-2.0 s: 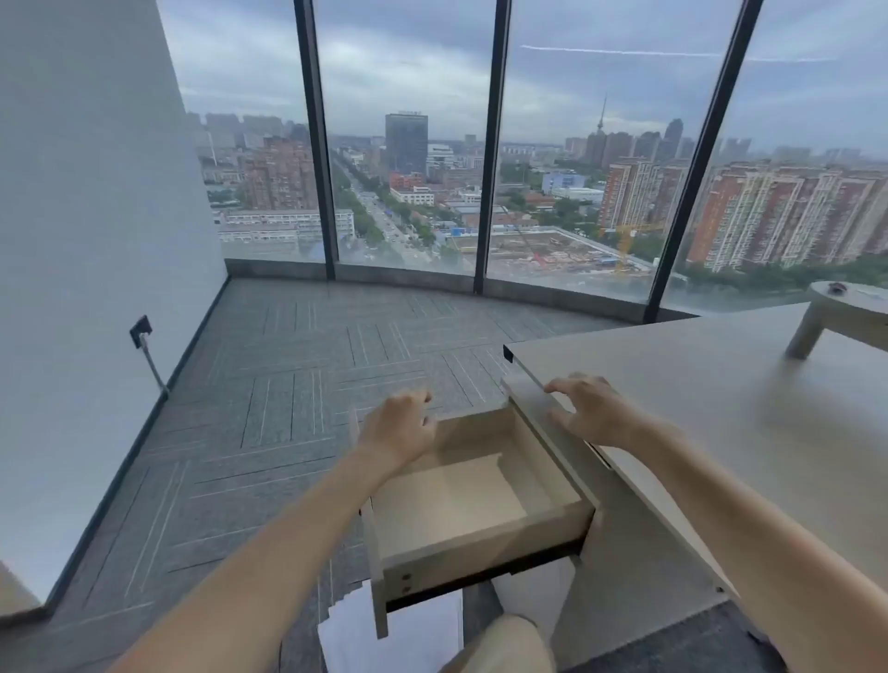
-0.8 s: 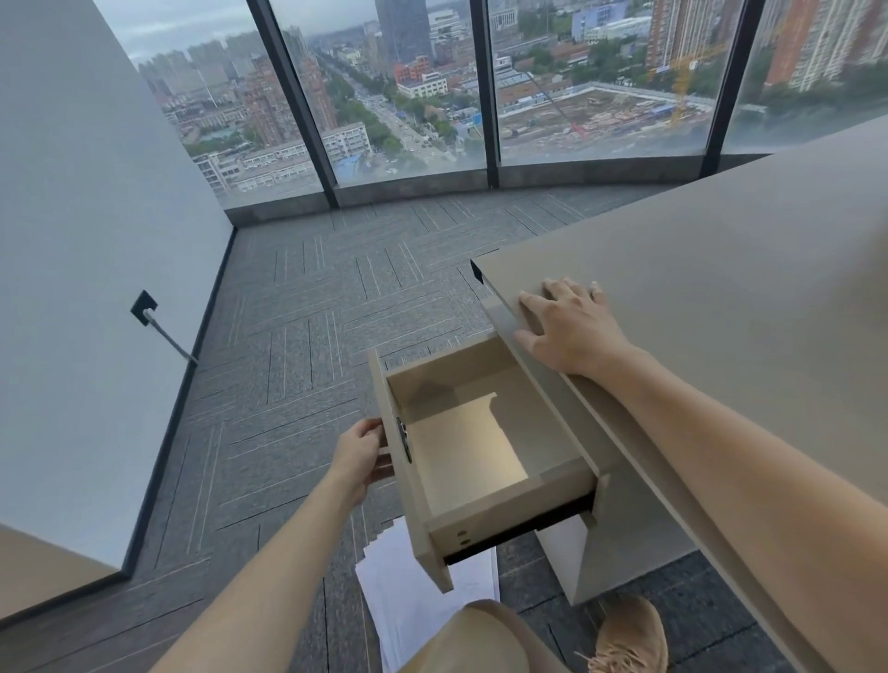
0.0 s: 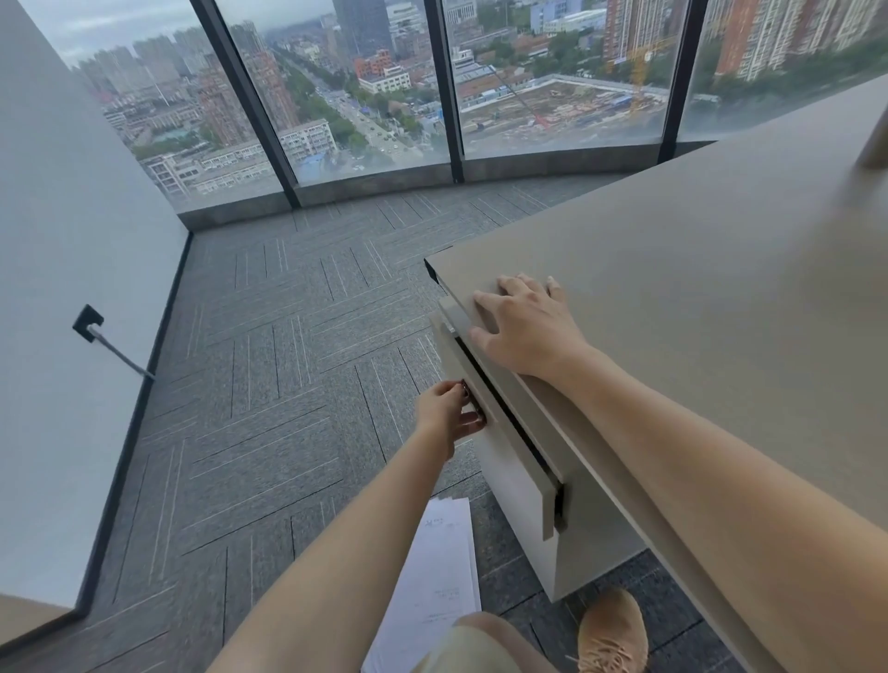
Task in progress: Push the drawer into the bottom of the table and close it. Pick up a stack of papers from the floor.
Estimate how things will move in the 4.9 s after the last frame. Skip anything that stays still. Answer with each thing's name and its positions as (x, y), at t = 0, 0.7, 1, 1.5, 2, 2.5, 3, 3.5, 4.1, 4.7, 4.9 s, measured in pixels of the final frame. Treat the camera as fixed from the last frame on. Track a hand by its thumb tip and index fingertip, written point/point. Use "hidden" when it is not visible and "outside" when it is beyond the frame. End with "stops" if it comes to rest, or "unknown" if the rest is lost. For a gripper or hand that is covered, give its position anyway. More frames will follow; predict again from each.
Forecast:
left hand: (465, 390)/(476, 389) (482, 382)/(488, 386) (480, 385)/(486, 396) (477, 388)/(480, 396) (437, 417)/(432, 429) (284, 523)/(275, 539) (196, 631)/(167, 661) (282, 586)/(280, 592) (352, 593)/(351, 593) (361, 613)/(349, 609) (374, 598)/(369, 587)
right hand: (469, 326)/(479, 306) (472, 327)/(478, 305) (472, 326)/(480, 304) (473, 327)/(478, 301) (475, 335)/(484, 321) (344, 511)/(377, 454) (300, 591)/(337, 530) (359, 531)/(380, 513) (421, 558)/(433, 547) (434, 571)/(455, 539) (422, 571)/(436, 537)

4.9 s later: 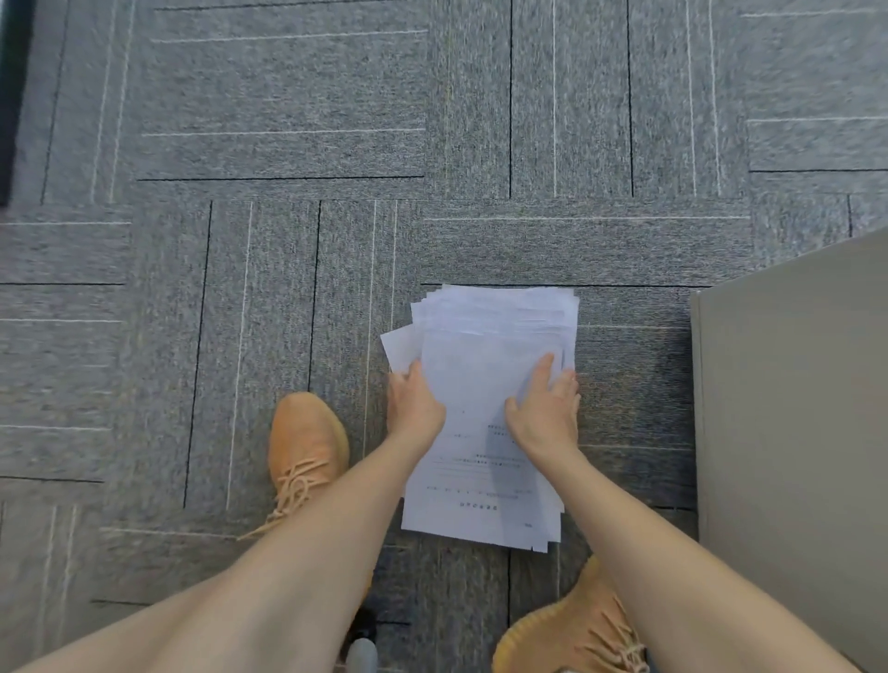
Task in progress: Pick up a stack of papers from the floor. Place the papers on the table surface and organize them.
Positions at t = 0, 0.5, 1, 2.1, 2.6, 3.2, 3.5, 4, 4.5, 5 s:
stack of white printed papers: (486, 413) (490, 411) (482, 416) (481, 379) hidden hidden hidden hidden hidden hidden
left hand: (429, 397)/(423, 372) (446, 411)/(428, 388) (434, 411)/(422, 399) (403, 371)/(410, 328) unknown
right hand: (516, 398)/(556, 358) (519, 416)/(564, 380) (532, 410)/(549, 390) (540, 375)/(542, 353) unknown

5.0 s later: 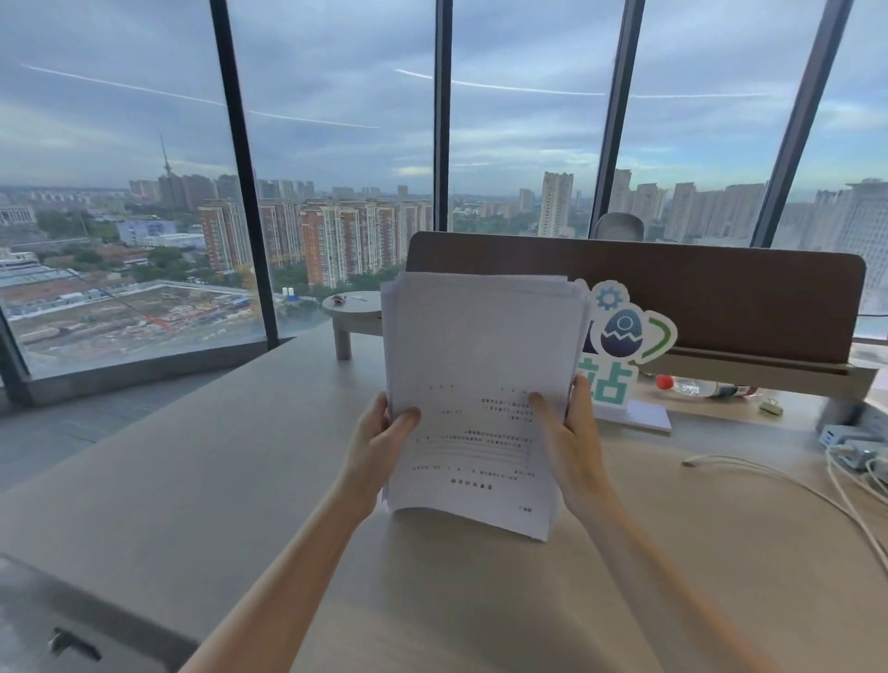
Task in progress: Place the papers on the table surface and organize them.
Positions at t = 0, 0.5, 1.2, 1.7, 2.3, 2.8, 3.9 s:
stack of white printed papers: (480, 402) (476, 396) (477, 393) (475, 393) (405, 403) (334, 421) (318, 397)
left hand: (412, 416)/(419, 406) (410, 392)/(410, 379) (416, 425)/(425, 403) (410, 441)/(418, 416) (335, 430)/(347, 417) (266, 427)/(275, 409) (264, 390)/(271, 383)
right hand: (538, 396)/(546, 376) (535, 368)/(564, 321) (534, 398)/(538, 382) (526, 421)/(525, 408) (473, 406)/(450, 387) (386, 422)/(375, 406) (357, 397)/(364, 383)

